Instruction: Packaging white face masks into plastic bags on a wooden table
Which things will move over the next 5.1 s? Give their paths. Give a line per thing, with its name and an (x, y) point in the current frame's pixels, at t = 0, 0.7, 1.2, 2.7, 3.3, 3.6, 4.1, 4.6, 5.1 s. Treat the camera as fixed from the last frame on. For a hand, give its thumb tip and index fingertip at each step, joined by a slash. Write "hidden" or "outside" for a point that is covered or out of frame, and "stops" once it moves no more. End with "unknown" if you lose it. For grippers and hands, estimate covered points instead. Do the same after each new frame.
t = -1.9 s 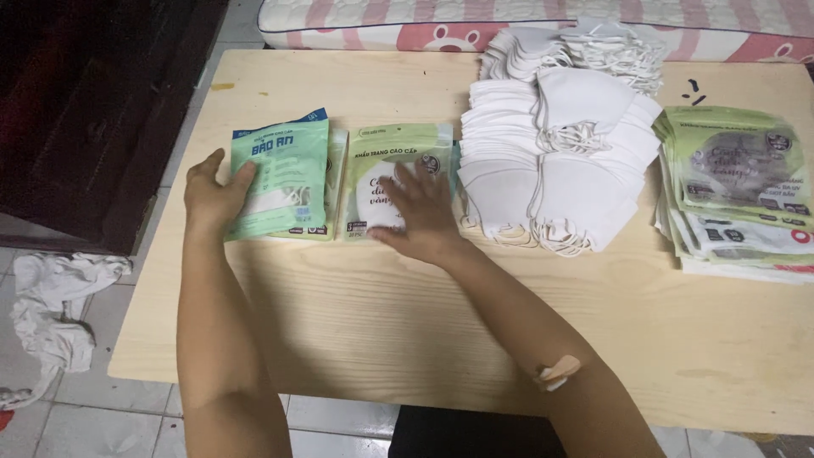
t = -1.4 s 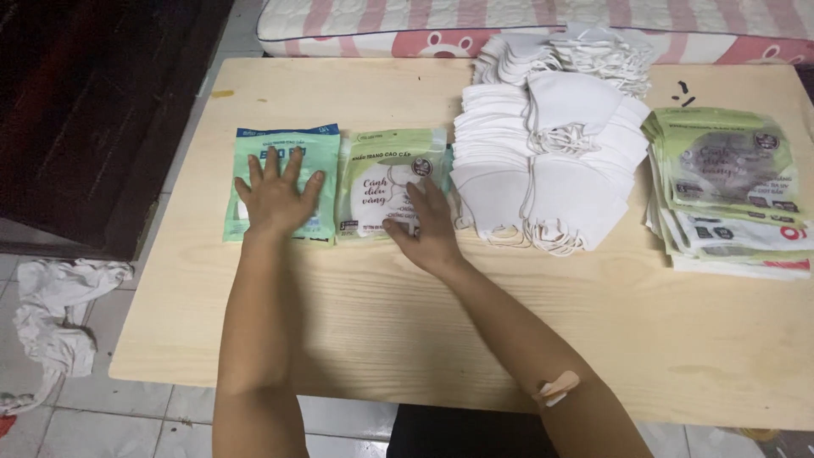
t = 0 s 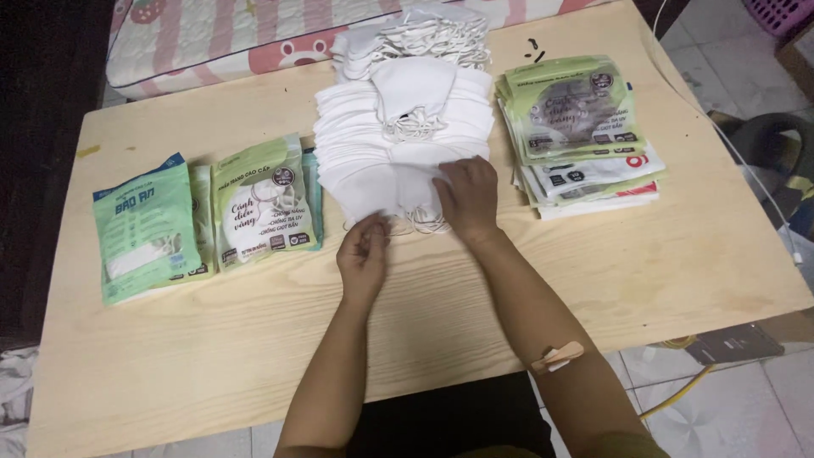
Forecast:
small stack of white masks: (369, 197) (410, 247) stops
right hand: (434, 180)/(439, 164) (441, 181)/(451, 157) (448, 176)/(454, 169) (430, 213)/(432, 205) (428, 219)/(427, 211) (433, 206)/(435, 196) (477, 175)/(477, 169) (426, 217)/(428, 210) (422, 215)/(427, 213)

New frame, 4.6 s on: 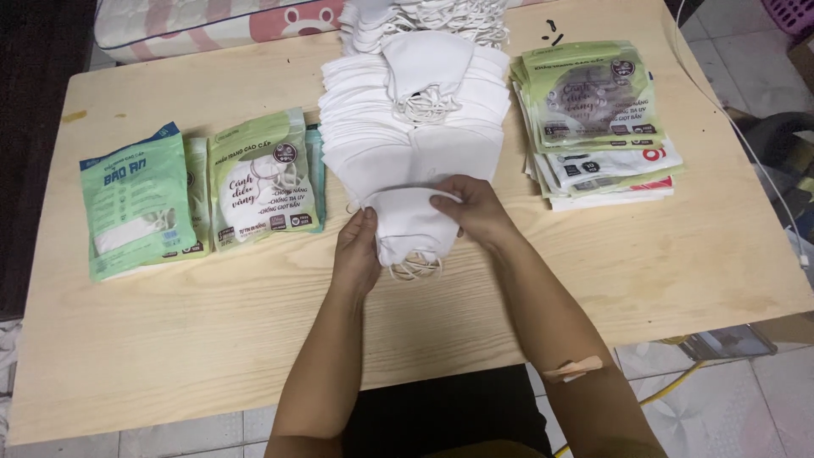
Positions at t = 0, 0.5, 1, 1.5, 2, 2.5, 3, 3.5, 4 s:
white face mask: hidden hidden (451, 159) (451, 166) (424, 213) hidden hidden hidden hidden
white face mask: hidden hidden hidden hidden hidden hidden (446, 157) (446, 163) (449, 192)
right hand: (431, 199)/(433, 192) (426, 197)/(430, 195) (458, 178)/(481, 129) (471, 165)/(480, 153) (433, 199)/(439, 188) (421, 210)/(428, 199) (461, 174)/(483, 130) (460, 176)/(471, 149) (462, 180)/(461, 173)

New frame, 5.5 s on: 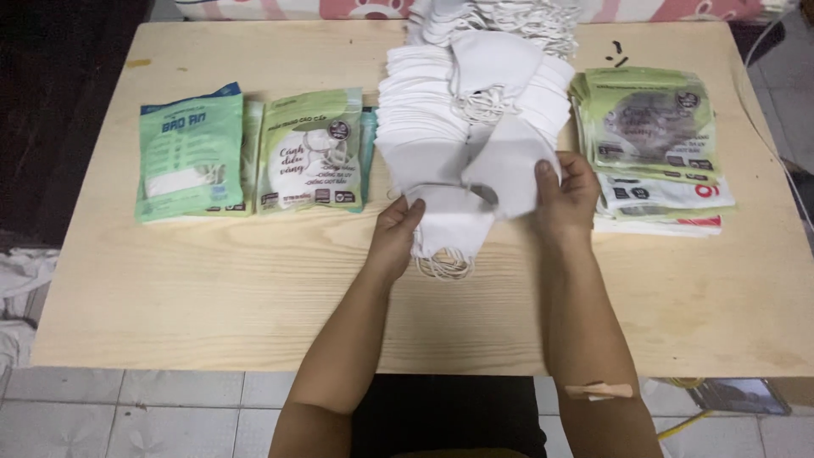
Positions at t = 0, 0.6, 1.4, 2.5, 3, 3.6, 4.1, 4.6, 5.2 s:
white face mask: (511, 172) (459, 218) hidden hidden hidden hidden hidden hidden hidden
left hand: (421, 198)/(427, 187) (422, 197)/(429, 187) (428, 204)/(433, 190) (418, 195)/(424, 184) (422, 197)/(428, 189) (424, 197)/(430, 187) (428, 197)/(433, 188) (434, 209)/(431, 174) (435, 202)/(439, 195)
right hand: (544, 162)/(548, 159) (472, 204)/(475, 201) (445, 172)/(446, 138) (485, 203)/(491, 192) (482, 203)/(486, 188) (486, 192)/(492, 180) (521, 167)/(526, 156) (538, 155)/(546, 149) (476, 205)/(483, 198)

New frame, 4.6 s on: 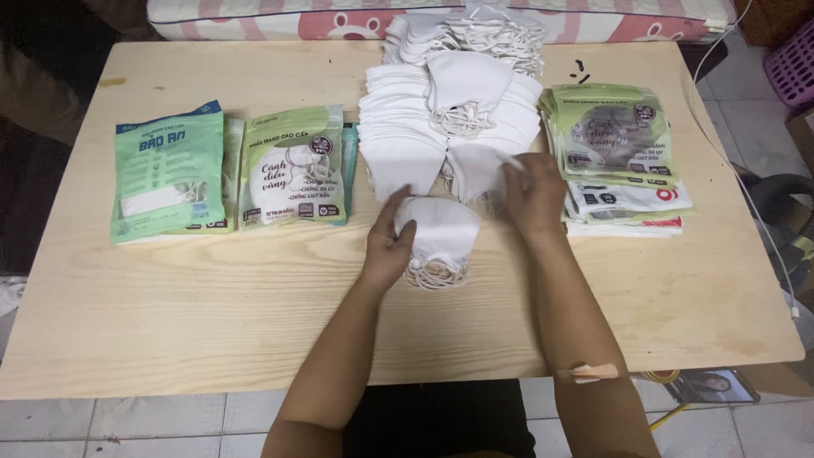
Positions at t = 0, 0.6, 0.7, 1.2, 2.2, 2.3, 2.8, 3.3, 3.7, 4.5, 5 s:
white face mask: hidden hidden hidden hidden hidden hidden (405, 161) (436, 152) (445, 225) hidden hidden
white face mask: hidden hidden hidden hidden hidden hidden hidden hidden hidden (478, 168) (488, 191)
left hand: (411, 220)/(407, 186) (412, 212)/(416, 206) (410, 211)/(416, 206) (413, 214)/(420, 209) (399, 204)/(414, 204) (404, 207)/(416, 206) (410, 211)/(417, 209) (410, 209)/(418, 208) (399, 205)/(408, 203) (407, 208)/(412, 201) (400, 198)/(406, 189)
right hand: (508, 165)/(515, 159) (452, 213)/(458, 207) (453, 209)/(458, 200) (422, 166)/(423, 139) (468, 208)/(475, 207) (462, 213)/(469, 211) (423, 172)/(428, 142) (461, 153)/(480, 147) (461, 217)/(472, 213) (496, 174)/(512, 140) (520, 173)/(530, 169)

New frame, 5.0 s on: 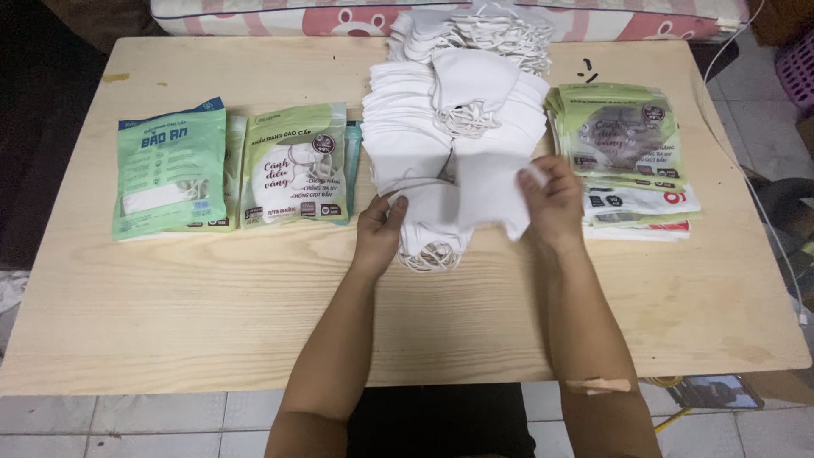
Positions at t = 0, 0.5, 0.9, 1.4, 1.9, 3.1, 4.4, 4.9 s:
small stack of white masks: (430, 221) (435, 217) (439, 219) (437, 220) (455, 199) (430, 220) (435, 227) (431, 232)
white face mask: (491, 191) (440, 212) hidden hidden hidden hidden hidden hidden
white face mask: hidden hidden (482, 159) (487, 168) (479, 199) hidden hidden hidden
left hand: (402, 196)/(408, 187) (395, 197)/(407, 192) (408, 198)/(412, 189) (407, 201)/(410, 192) (447, 165)/(443, 160) (394, 199)/(401, 188) (402, 203)/(413, 197) (405, 205)/(413, 198)
right hand: (524, 172)/(534, 168) (462, 197)/(466, 192) (494, 173)/(499, 167) (505, 167)/(515, 163) (486, 201)/(492, 188) (472, 194)/(482, 158) (457, 208)/(460, 202) (478, 189)/(476, 182)

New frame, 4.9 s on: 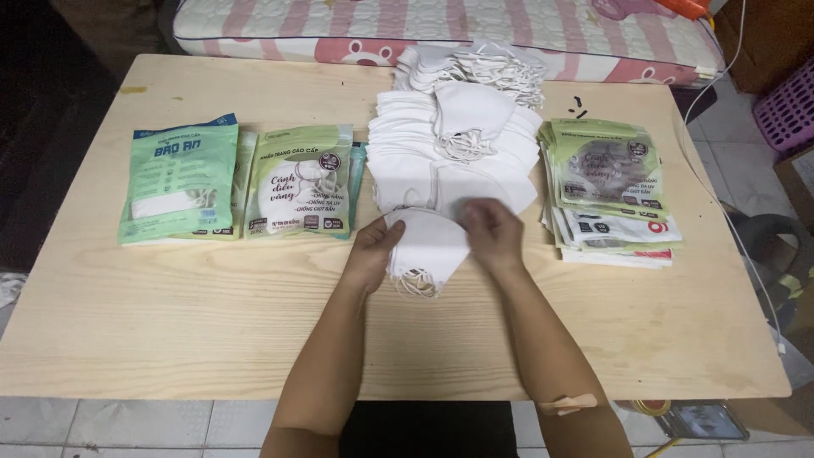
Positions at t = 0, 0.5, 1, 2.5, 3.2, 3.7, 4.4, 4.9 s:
white face mask: hidden hidden hidden (469, 190) (502, 185) (436, 240) hidden hidden
white face mask: hidden hidden hidden hidden hidden hidden (469, 194) (500, 187)
right hand: (472, 209)/(470, 202) (477, 213)/(492, 194) (488, 206)/(496, 199) (468, 207)/(483, 195) (533, 194)/(542, 195) (450, 222)/(453, 214) (476, 219)/(497, 187) (519, 190)/(525, 191)

